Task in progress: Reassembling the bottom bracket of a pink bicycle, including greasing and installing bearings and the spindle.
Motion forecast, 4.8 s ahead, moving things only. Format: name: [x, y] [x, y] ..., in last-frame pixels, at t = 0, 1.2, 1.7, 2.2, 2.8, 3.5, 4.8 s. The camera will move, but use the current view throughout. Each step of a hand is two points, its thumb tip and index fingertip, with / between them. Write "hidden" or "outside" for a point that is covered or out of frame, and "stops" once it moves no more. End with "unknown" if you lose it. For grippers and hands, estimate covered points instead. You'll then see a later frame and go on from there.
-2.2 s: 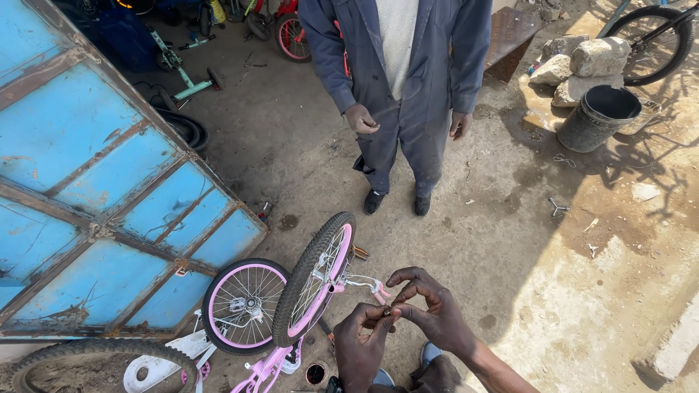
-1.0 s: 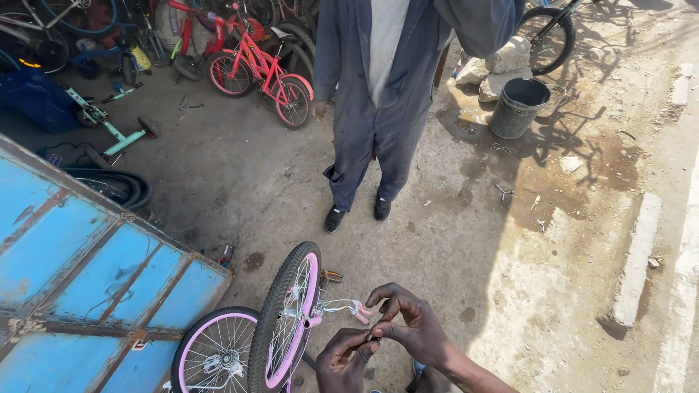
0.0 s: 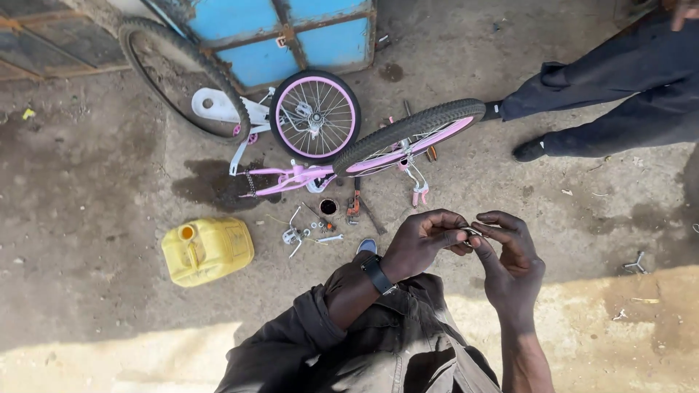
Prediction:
small metal bearing ring: [471, 233] [438, 234] [432, 234] [452, 247] [456, 243] [465, 240] [370, 228]
left hand: [461, 234]/[464, 227] [432, 247]/[426, 237] [425, 245]/[421, 233] [420, 239]/[420, 238] [431, 246]/[432, 243] [449, 247]/[449, 240] [368, 232]/[372, 227]
right hand: [470, 239]/[476, 224] [447, 244]/[445, 232] [444, 240]/[438, 232] [495, 260]/[496, 256] [484, 250]/[493, 255] [483, 244]/[477, 244] [444, 198]/[438, 182]

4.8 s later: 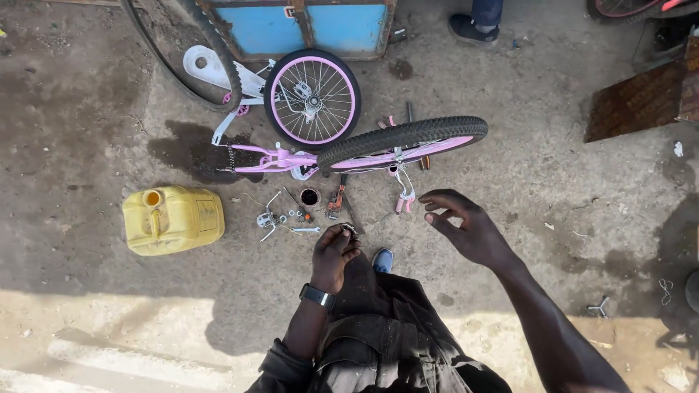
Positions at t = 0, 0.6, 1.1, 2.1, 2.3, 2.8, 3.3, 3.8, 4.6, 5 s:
small metal bearing ring: [348, 229] [324, 189] hidden hidden hidden hidden hidden [393, 223] [329, 98] [290, 84]
pink bicycle frame with front wheel: [333, 160] [333, 160] [340, 128] [388, 169] [391, 174] [396, 178] [464, 119] [424, 135] [362, 114] [347, 108]
left hand: [345, 234]/[350, 228] [321, 189]/[321, 187] [296, 147]/[299, 138] [363, 114]/[367, 117] [388, 116]/[390, 117] [403, 114]/[405, 118] [379, 140]/[384, 143] [391, 220]/[398, 219] [329, 99]/[331, 95] [291, 88]/[296, 87]
right hand: [427, 218]/[424, 199] [392, 156]/[389, 115] [400, 166]/[379, 147] unknown

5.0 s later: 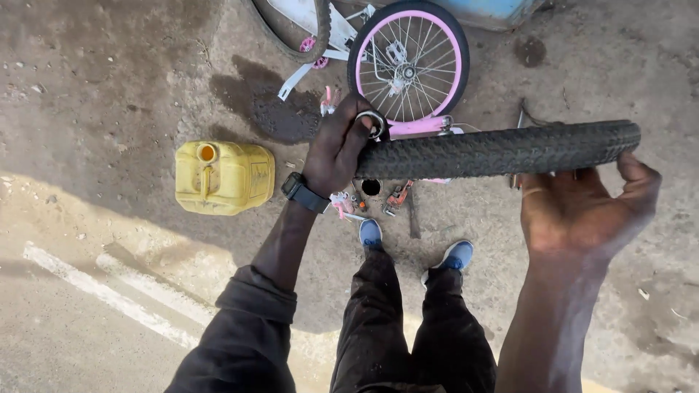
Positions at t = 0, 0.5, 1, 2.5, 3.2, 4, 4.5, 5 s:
small metal bearing ring: [369, 124] [289, 106] [214, 150] [132, 205] [193, 195] [381, 347] outside outside
pink bicycle frame with front wheel: [437, 136] [442, 147] [415, 147] [468, 208] stops
yellow plastic jerrycan: [224, 177] [224, 177] [224, 177] [222, 174] [249, 181] [364, 245] [448, 293] [641, 275]
left hand: [368, 130]/[376, 131] [286, 94]/[295, 105] [209, 156]/[225, 146] [203, 188]/[193, 182] [243, 179]/[242, 188] unknown
right hand: [626, 169]/[595, 140] [499, 128]/[476, 121] [460, 183]/[442, 161] [131, 208]/[135, 212] [180, 203]/[194, 217] [337, 377]/[357, 371] outside outside

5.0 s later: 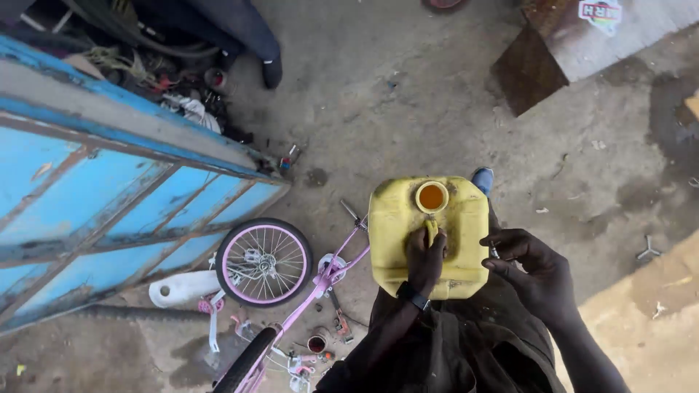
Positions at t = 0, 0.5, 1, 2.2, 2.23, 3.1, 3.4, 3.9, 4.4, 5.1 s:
small metal bearing ring: [494, 251] [418, 180] [428, 159] outside outside outside outside outside outside outside
pink bicycle frame with front wheel: [289, 322] [289, 322] [289, 322] [289, 322] [289, 322] outside outside outside stops
yellow plastic jerrycan: [429, 237] [359, 204] [363, 181] [370, 377] [370, 385] [370, 385] [370, 385] hidden hidden hidden
left hand: [442, 234]/[443, 240] [368, 195]/[366, 197] [382, 176]/[370, 179] outside outside [390, 392]/[391, 392] outside outside outside outside
right hand: [490, 270]/[501, 267] [424, 192]/[430, 180] [440, 166]/[439, 158] outside outside outside outside outside outside outside

